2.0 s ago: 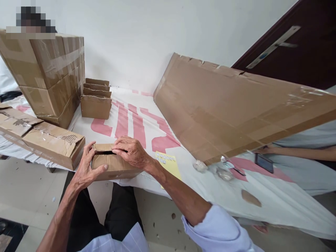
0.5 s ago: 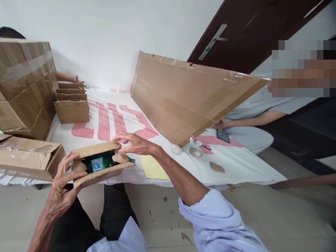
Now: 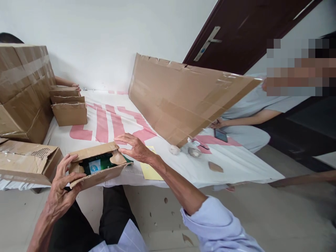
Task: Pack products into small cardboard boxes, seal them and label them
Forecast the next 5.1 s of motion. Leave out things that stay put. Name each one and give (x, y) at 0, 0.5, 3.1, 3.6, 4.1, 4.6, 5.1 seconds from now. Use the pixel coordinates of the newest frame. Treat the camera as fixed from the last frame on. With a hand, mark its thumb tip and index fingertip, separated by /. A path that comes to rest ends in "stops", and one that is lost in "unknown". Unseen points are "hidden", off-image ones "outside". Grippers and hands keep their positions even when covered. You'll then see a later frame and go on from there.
small cardboard box: (97, 166) (96, 167) (82, 163) (98, 165) (96, 167) (99, 165) (100, 164)
green can: (98, 165) (98, 165) (98, 165) (98, 165) (98, 165) (98, 165) (90, 168)
right hand: (119, 148)/(111, 141) (112, 150)/(109, 149) (174, 145)/(173, 143) (169, 150)/(171, 145) (110, 159)/(106, 164) (102, 163)/(95, 154) (96, 171)/(91, 164)

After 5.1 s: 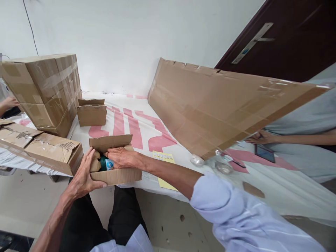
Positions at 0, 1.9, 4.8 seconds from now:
green can: (107, 164) (100, 115) (101, 96)
left hand: (105, 183)/(95, 148) (96, 117)/(95, 113) (103, 101)/(94, 82)
right hand: (112, 168)/(107, 161) (107, 116)/(101, 112) unknown

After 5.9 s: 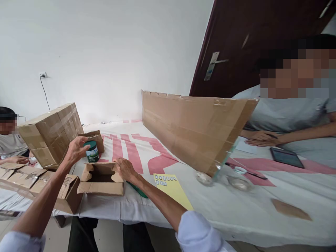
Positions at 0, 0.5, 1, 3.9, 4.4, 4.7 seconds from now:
small cardboard box: (102, 179) (96, 164) (89, 164) (93, 138) (94, 134) (95, 131)
left hand: (88, 146)/(87, 141) (106, 186)/(104, 184) (102, 176)/(97, 177) (102, 142)/(100, 141) unknown
right hand: (117, 165)/(112, 164) (105, 155)/(107, 151) (102, 152)/(100, 145) (144, 198)/(136, 187) unknown

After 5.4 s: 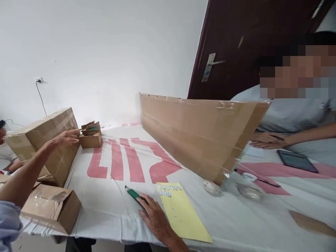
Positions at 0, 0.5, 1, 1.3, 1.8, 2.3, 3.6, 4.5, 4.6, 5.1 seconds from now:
small taped cardboard box with black print: (51, 208) (51, 208) (57, 213) (89, 214) (95, 215) (98, 214) (96, 210) (100, 209) stops
small white label sticker: hidden hidden hidden hidden hidden hidden (90, 216) (92, 209) (92, 209) (94, 207)
left hand: (79, 143)/(79, 133) (35, 203)/(45, 179) (41, 220)/(58, 188) (75, 230)/(81, 187) (75, 232)/(75, 193) (87, 234)/(79, 201) (108, 234)/(91, 202) (110, 233)/(95, 202) stops
right hand: (144, 210)/(136, 200) (144, 214)/(138, 205) (144, 214)/(139, 205) (145, 214)/(139, 205) (142, 213)/(135, 203) (104, 213)/(98, 207) (94, 218)/(92, 217) (97, 219)/(96, 220) (97, 220)/(96, 220) (97, 220)/(97, 217)

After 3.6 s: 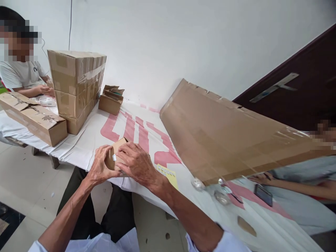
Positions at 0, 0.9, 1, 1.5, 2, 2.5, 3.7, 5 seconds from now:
small taped cardboard box with black print: (118, 155) (120, 156) (120, 156) (121, 157) (127, 156) (116, 154) (117, 155) (120, 159)
small white label sticker: (114, 157) (113, 153) (114, 153) (115, 152) (149, 133) (179, 171) (173, 170) hidden
left hand: (121, 173)/(114, 148) (125, 173)/(117, 149) (125, 173)/(117, 149) (125, 173)/(118, 149) (119, 170)/(111, 147) (103, 165)/(97, 145) (102, 165)/(96, 144) (103, 167)/(96, 151)
right hand: (117, 160)/(115, 158) (116, 161)/(115, 161) (117, 162)/(114, 162) (116, 162)/(116, 160) (150, 135)/(150, 141) (180, 172)/(179, 176) (176, 173)/(170, 172) (160, 163)/(156, 161)

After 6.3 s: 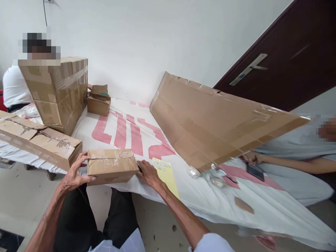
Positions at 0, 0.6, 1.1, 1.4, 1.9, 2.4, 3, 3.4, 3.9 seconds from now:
green utility knife: (140, 168) (121, 158) (115, 155) (112, 153) (133, 153) (158, 139) (138, 160) hidden hidden
left hand: (94, 178)/(92, 160) (94, 179)/(93, 160) (94, 180)/(93, 160) (94, 178)/(93, 159) (97, 177)/(96, 160) (92, 177)/(93, 154) (97, 176)/(96, 155) (98, 176)/(95, 156) (95, 155)/(94, 160)
right hand: (137, 170)/(136, 166) (123, 157)/(120, 158) (115, 155)/(114, 159) (113, 154)/(114, 158) (133, 153)/(132, 155) (157, 144)/(153, 144) (133, 155)/(128, 154) (121, 160)/(119, 162) (119, 162)/(118, 162)

